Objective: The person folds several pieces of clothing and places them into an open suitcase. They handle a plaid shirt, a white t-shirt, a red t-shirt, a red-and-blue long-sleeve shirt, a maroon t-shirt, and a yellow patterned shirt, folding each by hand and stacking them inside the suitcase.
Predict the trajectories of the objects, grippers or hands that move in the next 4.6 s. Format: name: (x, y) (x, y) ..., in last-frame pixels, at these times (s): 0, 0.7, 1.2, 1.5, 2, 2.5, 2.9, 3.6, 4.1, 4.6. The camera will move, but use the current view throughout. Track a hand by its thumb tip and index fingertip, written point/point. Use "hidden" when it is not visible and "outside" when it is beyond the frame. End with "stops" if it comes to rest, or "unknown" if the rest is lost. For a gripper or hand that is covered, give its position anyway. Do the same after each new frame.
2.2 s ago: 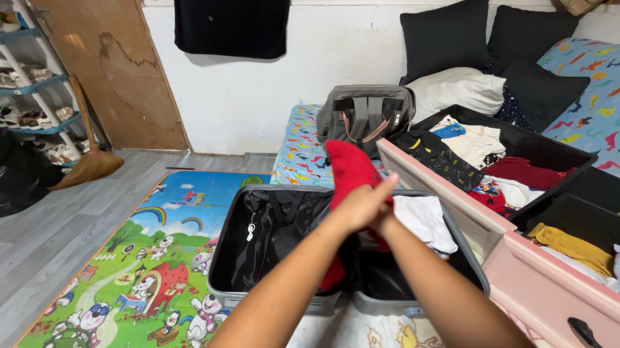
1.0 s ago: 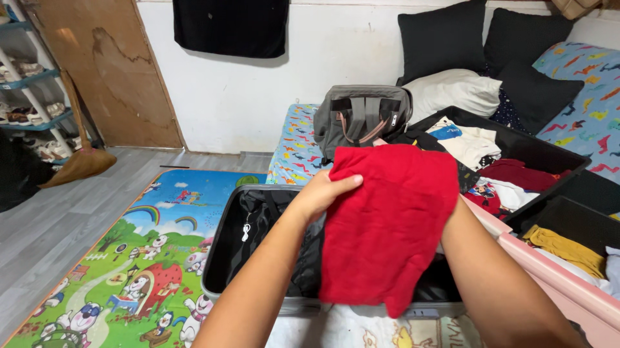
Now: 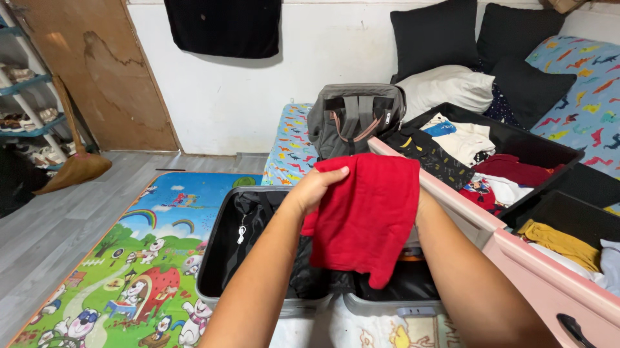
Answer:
plain red t-shirt: (366, 215) (347, 198) (349, 191) (347, 184) (359, 178) (349, 250) (336, 271) (340, 269) (333, 264) (337, 271)
left hand: (345, 169)/(355, 167) (325, 158)/(332, 156) (321, 164)/(322, 153) (318, 140)/(316, 133) (331, 162)/(314, 118) (317, 205)/(319, 181) (316, 236)/(323, 219) (359, 255)/(364, 259) (368, 281)/(361, 286) (323, 237)/(324, 233)
right hand: (386, 167)/(370, 164) (387, 174)/(377, 155) (394, 159)/(386, 147) (389, 159)/(387, 148) (402, 151)/(403, 133) (378, 191)/(375, 185) (364, 231)/(362, 208) (361, 233)/(351, 218) (360, 236)/(353, 237) (354, 232)/(361, 233)

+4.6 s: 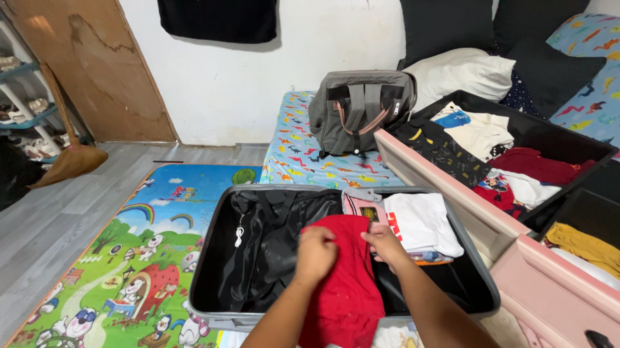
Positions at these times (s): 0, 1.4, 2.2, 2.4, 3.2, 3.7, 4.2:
plain red t-shirt: (344, 278) (337, 254) (343, 269) (345, 276) (338, 279) (342, 283) (325, 231)
left hand: (329, 243)/(330, 238) (305, 218)/(308, 208) (315, 262)/(313, 261) (334, 245)/(329, 233) (313, 263)/(293, 263) (311, 271)/(314, 265) (302, 230)/(313, 232)
right hand: (362, 235)/(369, 235) (383, 202)/(376, 199) (365, 252)/(374, 243) (347, 255)/(350, 227) (352, 269)/(374, 246) (367, 271)/(358, 267) (354, 255)/(351, 235)

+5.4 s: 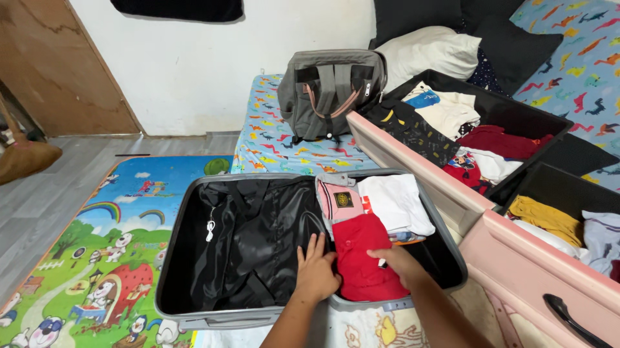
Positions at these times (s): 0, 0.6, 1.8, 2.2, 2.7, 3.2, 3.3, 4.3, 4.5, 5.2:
plain red t-shirt: (365, 257) (360, 269) (355, 268) (349, 268) (364, 271) stops
red Mickey Mouse shirt with navy trim: (465, 171) (465, 171) (465, 171) (465, 171) (465, 171) (456, 170) (457, 170) (405, 173) (384, 189) (314, 232)
left hand: (336, 278)/(336, 254) (334, 275)/(324, 244) (346, 287)/(341, 243) (368, 241)/(356, 233) (373, 219)/(351, 189) (373, 220)/(352, 192) (373, 220)/(352, 191) (351, 188)/(348, 180) (326, 199)/(320, 187) (223, 243)/(220, 230)
right hand: (370, 250)/(369, 249) (359, 265)/(362, 271) (351, 294)/(346, 238) (346, 273)/(351, 247) (417, 185)/(420, 173) (445, 187)/(452, 180) (447, 185)/(453, 182) (358, 210)/(351, 209) (363, 218)/(350, 219) (374, 229)/(378, 224)

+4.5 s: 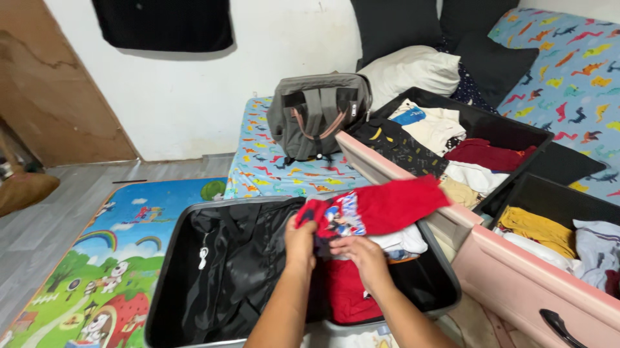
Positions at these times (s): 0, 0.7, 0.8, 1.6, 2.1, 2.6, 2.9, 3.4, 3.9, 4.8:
red Mickey Mouse shirt with navy trim: (370, 211) (306, 256) (308, 254) (305, 251) (307, 220) (325, 253) (324, 253) (322, 253) stops
left hand: (315, 223)/(309, 211) (216, 272)/(212, 259) (219, 267)/(221, 257) (259, 271)/(261, 260) (252, 235)/(256, 227) (239, 291)/(239, 293) (236, 298)/(233, 292) (238, 266)/(240, 266) (238, 268)/(240, 262) (330, 282)/(322, 262)
right hand: (351, 240)/(339, 242) (366, 249)/(370, 244) (377, 240)/(377, 238) (363, 226)/(361, 218) (395, 207)/(391, 204) (416, 243)/(415, 245) (417, 235)/(417, 234) (396, 225)/(400, 214) (404, 230)/(393, 225) (395, 228)/(399, 220)

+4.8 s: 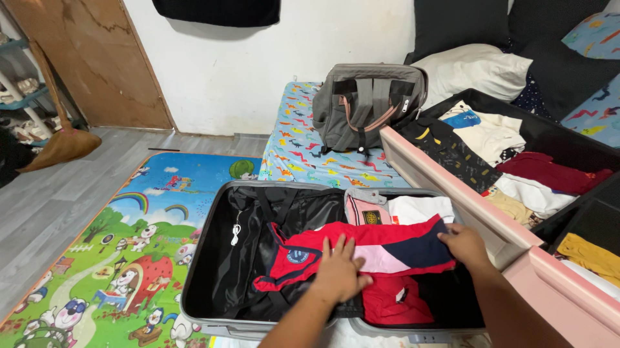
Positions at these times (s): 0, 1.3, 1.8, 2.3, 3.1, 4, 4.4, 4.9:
red Mickey Mouse shirt with navy trim: (356, 252) (338, 255) (334, 253) (332, 255) (331, 250) (366, 247) (371, 252) (334, 253)
left hand: (369, 282)/(361, 259) (362, 271)/(357, 246) (369, 270)/(358, 253) (372, 277)/(376, 272) (371, 251)/(373, 245) (394, 255)/(390, 228) (391, 247)/(393, 235) (323, 228)/(324, 231)
right hand: (439, 235)/(443, 228) (378, 233)/(381, 219) (393, 248)/(400, 240) (382, 241)/(380, 231) (377, 230)/(389, 213) (414, 225)/(410, 226) (397, 225)/(401, 225) (335, 240)/(329, 234)

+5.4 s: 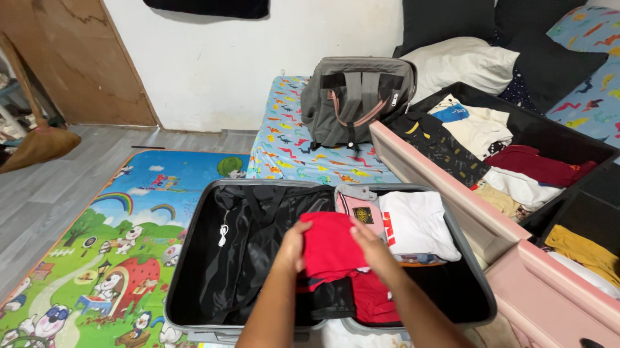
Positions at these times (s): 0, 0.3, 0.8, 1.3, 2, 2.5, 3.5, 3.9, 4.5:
red Mickey Mouse shirt with navy trim: (331, 246) (317, 258) (325, 253) (333, 250) (341, 236) (368, 243) (408, 247) (383, 282) (387, 283)
left hand: (311, 224)/(318, 221) (290, 241)/(283, 242) (347, 254)/(333, 225) (344, 246)/(324, 220) (325, 223)/(307, 209) (350, 229)/(340, 203) (347, 227)/(352, 226) (361, 230)/(359, 222) (383, 311)/(362, 247)
right hand: (355, 232)/(352, 221) (315, 267)/(325, 235) (342, 235)/(344, 234) (345, 237)/(342, 231) (353, 289)/(337, 269) (393, 233)/(376, 228) (425, 236)/(417, 231) (398, 277)/(391, 266) (398, 313)/(374, 245)

